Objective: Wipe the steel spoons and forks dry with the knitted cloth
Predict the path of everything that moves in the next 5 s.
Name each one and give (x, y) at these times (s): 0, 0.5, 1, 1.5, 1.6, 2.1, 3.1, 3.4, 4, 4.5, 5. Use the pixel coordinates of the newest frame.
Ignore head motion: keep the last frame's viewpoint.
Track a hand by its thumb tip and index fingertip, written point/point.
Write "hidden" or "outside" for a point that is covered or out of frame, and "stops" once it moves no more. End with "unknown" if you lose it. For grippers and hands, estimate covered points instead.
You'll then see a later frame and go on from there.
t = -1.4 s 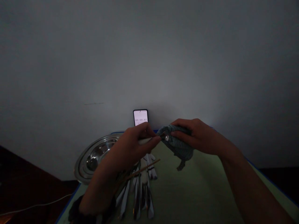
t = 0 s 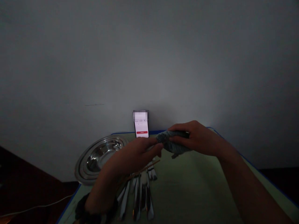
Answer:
blue-green knitted cloth: (172, 142) (179, 127) (176, 155) (183, 159) (181, 160) (175, 149) (185, 152) (177, 140) (171, 148) (189, 173) (192, 155)
white-handled steel fork: (152, 146) (156, 145) (154, 146) (154, 145) (153, 146) (153, 143) (160, 148) (160, 148) (151, 143) (159, 155) (166, 145)
left hand: (162, 146)/(162, 156) (159, 145)/(154, 157) (163, 145)/(158, 154) (163, 145)/(159, 154) (163, 146)/(159, 154) (162, 143)/(156, 153) (161, 149)/(156, 158) (160, 150)/(156, 158) (158, 145)/(155, 154) (164, 155)/(157, 163) (159, 153)/(159, 143)
right hand: (172, 139)/(167, 138) (180, 120)/(177, 124) (168, 150)/(162, 146) (167, 143)/(166, 147) (169, 145)/(165, 147) (167, 136)/(171, 130) (172, 131)/(171, 147) (167, 130)/(170, 137) (169, 135)/(166, 151) (168, 161)/(167, 161) (179, 141)/(178, 144)

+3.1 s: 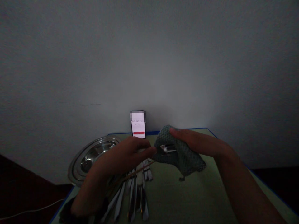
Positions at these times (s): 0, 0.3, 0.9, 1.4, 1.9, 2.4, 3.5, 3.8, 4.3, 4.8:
blue-green knitted cloth: (181, 152) (173, 141) (167, 148) (184, 174) (188, 156) (190, 152) (190, 149) stops
white-handled steel fork: (156, 149) (156, 149) (148, 144) (155, 156) (163, 146) (168, 147) (168, 141) stops
left hand: (157, 149)/(152, 158) (156, 150)/(153, 158) (154, 146)/(151, 155) (160, 156)/(153, 163) (155, 154)/(156, 144) (148, 161)/(148, 159) (146, 148)/(147, 153) (145, 146)/(145, 149) stops
right hand: (168, 131)/(168, 147) (164, 131)/(167, 138) (165, 136)/(162, 151) (164, 161)/(163, 162) (176, 142)/(174, 144) (178, 140)/(179, 142) (179, 137)/(181, 140) stops

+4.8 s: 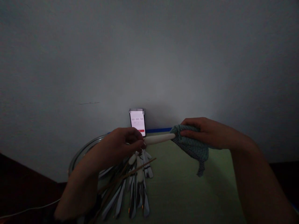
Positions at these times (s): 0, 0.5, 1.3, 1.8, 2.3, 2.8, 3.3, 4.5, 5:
blue-green knitted cloth: (192, 145) (192, 145) (193, 144) (192, 145) (181, 156) (191, 143) (174, 130) (186, 162) (186, 166)
white-handled steel fork: (168, 137) (168, 137) (170, 137) (168, 139) (156, 148) (151, 145) (148, 133) (159, 148) (157, 153)
left hand: (146, 143)/(144, 145) (145, 143)/(143, 147) (147, 146)/(145, 146) (146, 147)/(144, 149) (165, 149)/(161, 158) (154, 148)/(153, 155) (152, 138)/(155, 134) (159, 148)/(151, 154) (159, 156)/(155, 162)
right hand: (180, 133)/(182, 136) (180, 134)/(182, 137) (182, 133)/(182, 136) (180, 134)/(181, 137) (168, 145)/(168, 144) (181, 132)/(185, 137) (176, 115)/(171, 122) (170, 156)/(171, 156) (168, 162)/(171, 162)

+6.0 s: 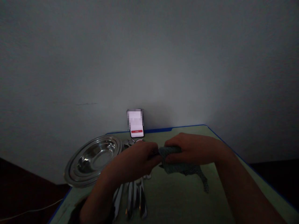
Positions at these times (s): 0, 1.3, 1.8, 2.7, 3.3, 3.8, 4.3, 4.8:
blue-green knitted cloth: (180, 164) (176, 164) (185, 159) (185, 163) (182, 164) (179, 160) (179, 143) (175, 154)
white-handled steel fork: (155, 153) (150, 146) (161, 148) (160, 150) (162, 152) (159, 145) (160, 141) (156, 148)
left hand: (162, 159)/(156, 165) (159, 153)/(155, 164) (153, 153)/(146, 165) (160, 156)/(157, 164) (158, 156)/(154, 168) (161, 153)/(158, 163) (148, 139)/(145, 156) (156, 154)/(154, 152)
right hand: (167, 161)/(171, 160) (163, 160)/(165, 159) (171, 154)/(173, 155) (166, 159)/(173, 160) (170, 160)/(176, 162) (167, 157)/(168, 156) (171, 146)/(168, 142) (167, 157)/(164, 146)

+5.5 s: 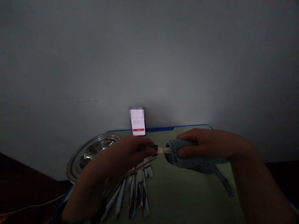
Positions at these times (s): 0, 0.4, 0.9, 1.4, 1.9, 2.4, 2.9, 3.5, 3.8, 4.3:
blue-green knitted cloth: (189, 159) (184, 165) (189, 159) (186, 164) (186, 158) (181, 161) (184, 152) (180, 158) (185, 156) (188, 148)
white-handled steel fork: (166, 150) (160, 154) (167, 150) (161, 158) (164, 149) (157, 152) (159, 143) (158, 148) (162, 147) (167, 136)
left hand: (156, 151)/(157, 156) (161, 152)/(155, 163) (160, 148)/(154, 160) (165, 152)/(162, 163) (159, 147)/(155, 158) (159, 148)/(157, 156) (148, 143)/(150, 148) (160, 145)/(159, 155) (148, 146)/(153, 148) (148, 142)/(149, 135)
right hand: (177, 155)/(179, 156) (165, 160)/(172, 160) (177, 156)/(178, 156) (172, 162)/(174, 161) (173, 155)/(175, 153) (165, 157)/(170, 157) (172, 152)/(171, 150) (167, 157)/(168, 153) (173, 154)/(173, 154) (177, 143)/(176, 146)

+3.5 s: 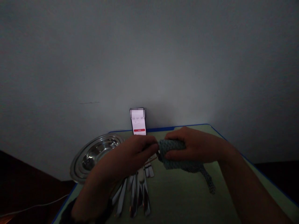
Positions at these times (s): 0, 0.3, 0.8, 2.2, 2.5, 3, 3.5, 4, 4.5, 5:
blue-green knitted cloth: (179, 159) (184, 156) (188, 148) (185, 159) (188, 156) (184, 164) (189, 156) (187, 154) (184, 155) (180, 162)
white-handled steel fork: (158, 149) (162, 147) (167, 136) (161, 146) (161, 144) (157, 150) (162, 145) (163, 143) (162, 145) (160, 148)
left hand: (160, 146)/(159, 156) (148, 146)/(153, 148) (148, 142)/(150, 135) (160, 152)/(159, 146) (156, 151)/(152, 149) (161, 156)/(156, 160) (159, 150)/(152, 162) (149, 132)/(146, 146) (154, 146)/(152, 151) (163, 156)/(157, 163)
right hand: (167, 157)/(168, 153) (173, 155)/(172, 154) (176, 144)/(176, 146) (169, 154)/(165, 153) (175, 151)/(172, 152) (166, 158)/(168, 158) (175, 149)/(173, 151) (171, 147)/(171, 149) (171, 152)/(172, 152) (165, 155)/(171, 159)

